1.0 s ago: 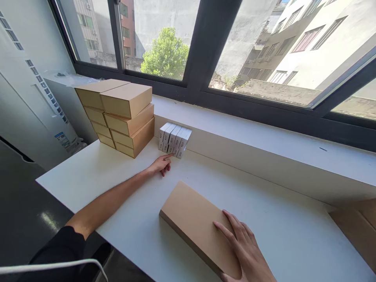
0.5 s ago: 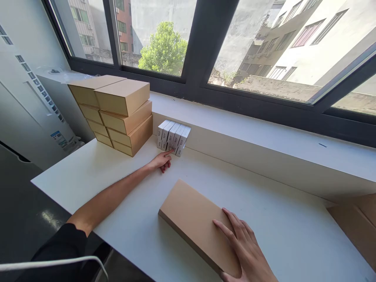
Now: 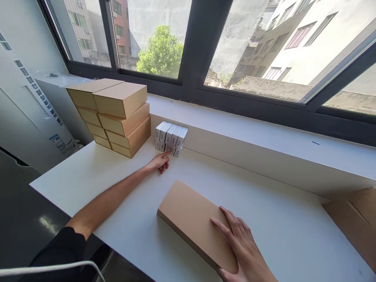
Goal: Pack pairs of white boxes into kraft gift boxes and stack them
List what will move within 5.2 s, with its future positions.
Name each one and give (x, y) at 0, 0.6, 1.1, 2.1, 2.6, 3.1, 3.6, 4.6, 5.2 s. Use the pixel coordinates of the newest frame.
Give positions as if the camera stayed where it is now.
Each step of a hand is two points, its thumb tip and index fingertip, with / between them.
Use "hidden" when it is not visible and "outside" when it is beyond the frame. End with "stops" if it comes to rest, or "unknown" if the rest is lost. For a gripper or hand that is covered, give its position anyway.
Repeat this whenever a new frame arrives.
kraft gift box with hinged lid: (197, 225) (192, 224) (191, 226) (185, 234) (193, 229) (189, 227) (184, 238) (185, 237) (180, 244)
left hand: (169, 160)/(170, 151) (166, 178)/(170, 180) (156, 205)/(156, 211) (158, 214)/(151, 218) (142, 217)/(151, 217) (149, 216)/(150, 205) (136, 227)/(143, 229) unknown
right hand: (221, 259)/(212, 220) (217, 259)/(213, 224) (232, 249)/(232, 264) (219, 246)/(225, 260) (246, 260)/(219, 246) (225, 269)/(221, 261) outside/(215, 265) (239, 258)/(222, 245) (218, 255)/(215, 260)

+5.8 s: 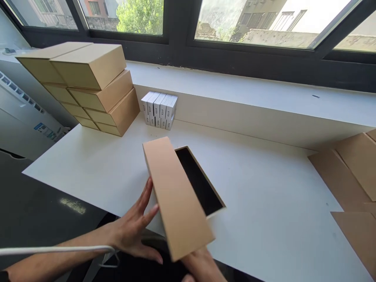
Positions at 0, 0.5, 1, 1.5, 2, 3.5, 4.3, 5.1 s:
kraft gift box with hinged lid: (183, 194) (186, 183) (180, 183) stops
small white box: (171, 106) (171, 106) (171, 106) (174, 100) (171, 166) (147, 186) (140, 185) (140, 185)
small white box: (169, 123) (169, 123) (169, 123) (169, 123) (169, 123) (169, 123) (172, 117) (180, 178)
left hand: (159, 251)/(156, 198) (159, 150)/(159, 142) (170, 136)/(172, 135) (171, 135)/(173, 133) stops

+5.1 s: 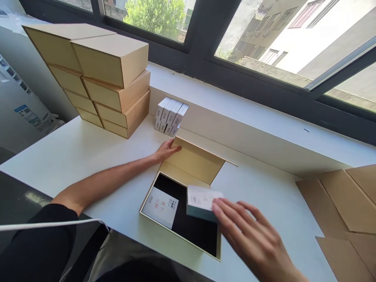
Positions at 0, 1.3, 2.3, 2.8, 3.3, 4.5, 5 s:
small white box: (203, 203) (191, 229) stops
small white box: (180, 114) (175, 112) (180, 214) (162, 209) stops
small white box: (175, 129) (175, 129) (175, 129) (175, 129) (176, 125) (180, 129) (218, 168)
right hand: (230, 219)/(211, 206) (183, 118)/(177, 111) (196, 216)/(201, 231) (199, 162)/(204, 176) (172, 126)/(179, 120) (180, 130)/(183, 119) (226, 177)/(225, 160)

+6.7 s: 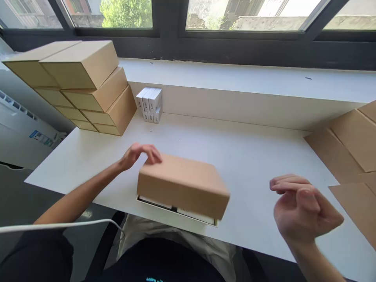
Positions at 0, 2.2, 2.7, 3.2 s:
kraft gift box with hinged lid: (182, 188) (38, 31) (37, 36) (37, 36)
left hand: (149, 144)/(154, 162) outside (8, 63)/(32, 66) (25, 66)/(48, 71)

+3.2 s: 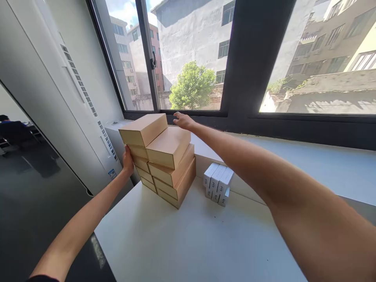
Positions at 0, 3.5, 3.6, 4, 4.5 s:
left hand: (126, 146)/(135, 145) outside outside outside unknown

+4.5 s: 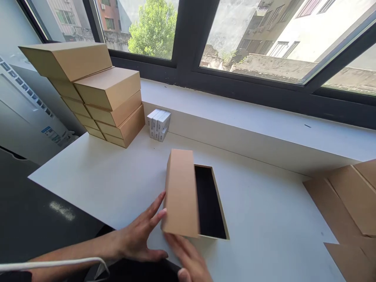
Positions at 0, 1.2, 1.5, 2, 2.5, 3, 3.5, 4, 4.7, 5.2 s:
kraft gift box with hinged lid: (191, 196) (185, 190) (182, 194) (180, 191) (180, 193) (181, 191) (179, 192) (181, 192) (179, 196) (182, 192)
small white box: (162, 120) (172, 116) (188, 159) (158, 197) (158, 196) (158, 196) (158, 196) hidden hidden hidden
small white box: (161, 136) (161, 136) (161, 136) (161, 136) (161, 136) (169, 126) (184, 195) (156, 193) stops
left hand: (162, 251)/(163, 205) (173, 157)/(176, 154) (172, 159)/(174, 153) (171, 159)/(172, 154) (173, 159)/(175, 152) (173, 157)/(177, 151) (171, 156)/(171, 153) (171, 155)/(172, 151) (171, 154)/(173, 151) (171, 155)/(176, 149)
right hand: (176, 271)/(165, 242) (172, 111)/(173, 105) (201, 154)/(218, 167) (167, 203)/(164, 201) (170, 127)/(168, 127) (173, 122)/(175, 119) (201, 184)/(204, 181) (155, 193)/(153, 180) (156, 145)/(157, 149) (160, 120)/(158, 116)

